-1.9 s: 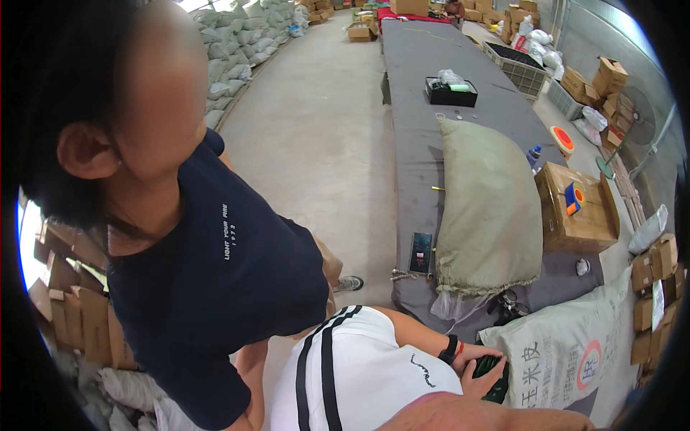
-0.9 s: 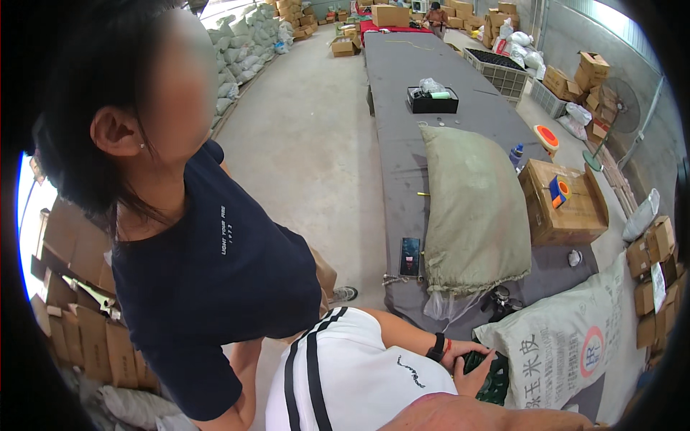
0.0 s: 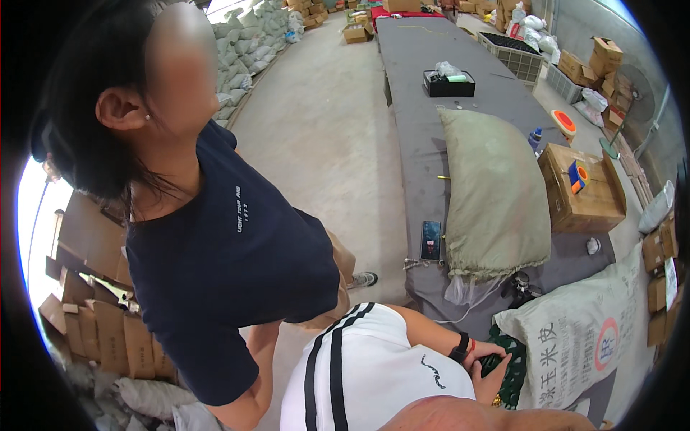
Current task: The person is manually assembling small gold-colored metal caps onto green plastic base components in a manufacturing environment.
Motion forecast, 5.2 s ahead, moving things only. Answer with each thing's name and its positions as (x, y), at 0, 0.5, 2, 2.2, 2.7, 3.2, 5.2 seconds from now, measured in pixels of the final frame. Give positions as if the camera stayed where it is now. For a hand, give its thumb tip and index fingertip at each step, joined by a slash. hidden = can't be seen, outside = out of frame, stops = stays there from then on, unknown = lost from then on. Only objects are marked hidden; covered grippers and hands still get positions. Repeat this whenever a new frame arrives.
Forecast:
left hand: (503, 355)/(498, 366) (501, 370)/(495, 379) (502, 359)/(496, 372) (505, 362)/(498, 374) (505, 362)/(499, 378) (500, 365)/(492, 381) (504, 352)/(499, 365)

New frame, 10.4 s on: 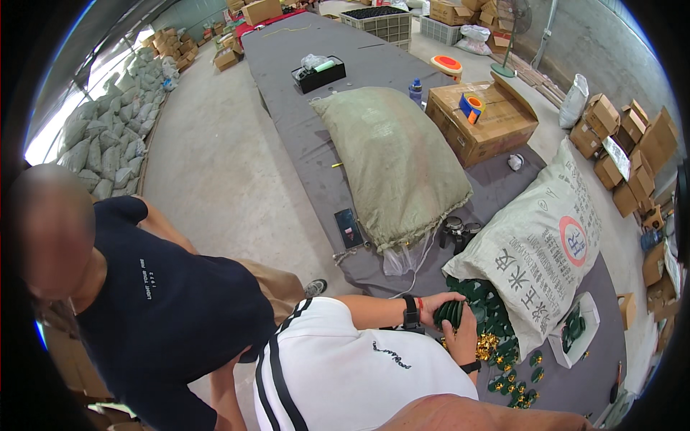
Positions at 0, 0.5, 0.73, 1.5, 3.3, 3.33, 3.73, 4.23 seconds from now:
stack of green plastic discs: (448, 315) (449, 314) (449, 314) (450, 316) (455, 296) (457, 296) (457, 308) (454, 309)
left hand: (463, 297)/(467, 310) (463, 297)/(466, 310) (463, 296)/(466, 310) (465, 298)/(469, 312) (458, 273)/(477, 288) (458, 273)/(477, 289) (462, 286)/(475, 301) (459, 288)/(469, 303)

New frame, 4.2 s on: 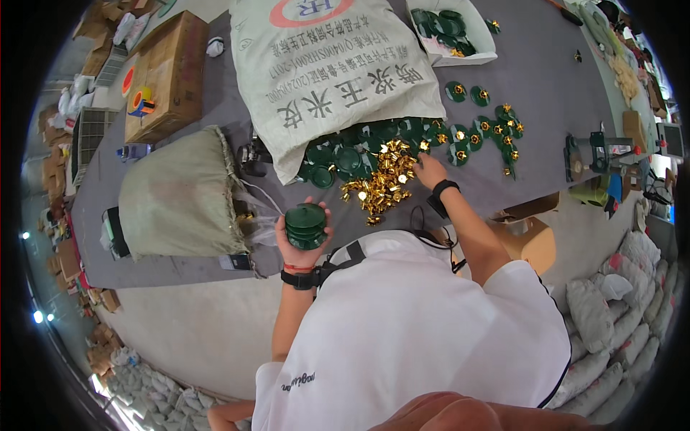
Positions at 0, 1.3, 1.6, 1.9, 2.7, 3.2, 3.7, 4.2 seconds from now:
stack of green plastic discs: (306, 225) (369, 226) (373, 232) (366, 246) (367, 222) (348, 240) (357, 241) (356, 248)
small gold metal cap: hidden (437, 193) (427, 238) (397, 258) (404, 208) (455, 117) stops
green plastic disc: hidden hidden hidden hidden (392, 215) (452, 122) (456, 94) (456, 94)
small gold metal cap: hidden hidden hidden hidden hidden hidden (367, 220) (376, 236)
left hand: (280, 217)/(309, 199) (352, 217)/(370, 195) (360, 223)/(377, 201) (361, 234)/(377, 217) (381, 222)/(362, 196) (335, 226)/(342, 211) (334, 217)/(360, 213) (339, 223)/(367, 218)
right hand: (416, 165)/(420, 155) (420, 187)/(407, 177) (400, 227)/(393, 210) (390, 240)/(383, 224) (395, 205)/(389, 210) (464, 119)/(455, 122) (373, 225)/(362, 211) (374, 233)/(378, 229)

